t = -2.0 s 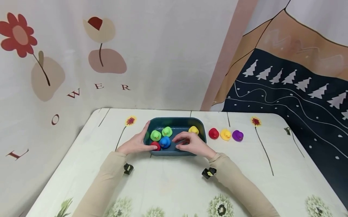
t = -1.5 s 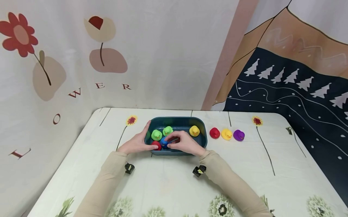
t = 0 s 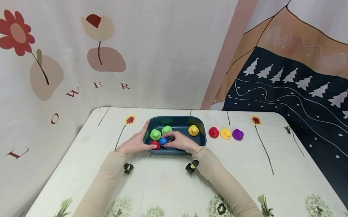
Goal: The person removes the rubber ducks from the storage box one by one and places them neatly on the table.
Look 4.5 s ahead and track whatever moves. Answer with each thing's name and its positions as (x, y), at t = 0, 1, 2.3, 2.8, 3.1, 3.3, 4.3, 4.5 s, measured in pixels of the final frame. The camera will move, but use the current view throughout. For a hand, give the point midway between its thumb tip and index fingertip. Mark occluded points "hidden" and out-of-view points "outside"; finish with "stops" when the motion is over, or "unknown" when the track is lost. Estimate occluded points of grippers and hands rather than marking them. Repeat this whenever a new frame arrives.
blue rubber duck: (164, 142) (165, 142) (185, 136) (195, 134) (203, 135) (207, 135) (229, 135) (233, 135)
right hand: (158, 143) (160, 142) (181, 134) (191, 131) (200, 132) (204, 132) (226, 133) (230, 132)

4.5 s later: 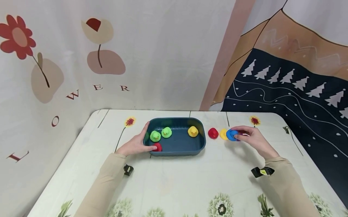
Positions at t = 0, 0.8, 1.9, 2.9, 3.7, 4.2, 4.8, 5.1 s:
blue rubber duck: (232, 135) (245, 136) (249, 136) stops
right hand: (229, 132) (243, 133) (247, 134) (250, 131) (241, 129) (230, 131) (217, 133) (210, 134)

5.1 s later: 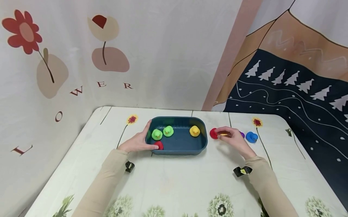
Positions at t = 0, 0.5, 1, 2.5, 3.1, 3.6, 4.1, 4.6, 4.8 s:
right hand: (212, 134) (201, 132) (186, 135) (167, 127) (163, 130) (162, 133) (161, 133) (163, 130) (163, 127)

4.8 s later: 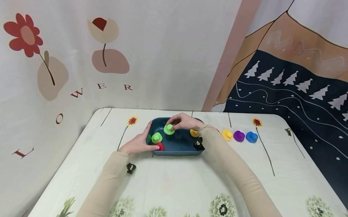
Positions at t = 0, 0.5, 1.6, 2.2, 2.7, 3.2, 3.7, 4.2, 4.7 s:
green rubber duck: (169, 130) (173, 126) (194, 123) (205, 128) (213, 134) (216, 140) (217, 145) stops
right hand: (164, 128) (167, 124) (189, 121) (202, 125) (209, 130) (213, 137) (214, 143) stops

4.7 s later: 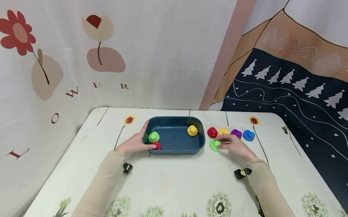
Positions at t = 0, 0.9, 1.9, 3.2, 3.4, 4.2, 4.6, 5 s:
yellow rubber duck: (192, 130) (192, 130) (192, 130) (189, 129) (188, 128) (180, 134) stops
right hand: (212, 144) (210, 137) (192, 131) (178, 128) (177, 127) (174, 131) stops

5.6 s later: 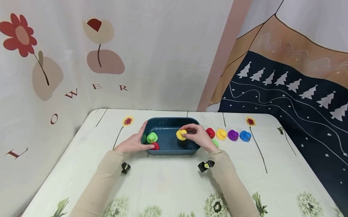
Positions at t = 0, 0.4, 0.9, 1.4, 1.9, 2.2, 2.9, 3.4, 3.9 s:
yellow rubber duck: (182, 135) (186, 134) (194, 135) (202, 135) (211, 137) (215, 139) (223, 142) (225, 146) (225, 147)
right hand: (177, 133) (182, 132) (190, 133) (199, 133) (207, 134) (211, 136) (220, 141) (223, 144) (222, 145)

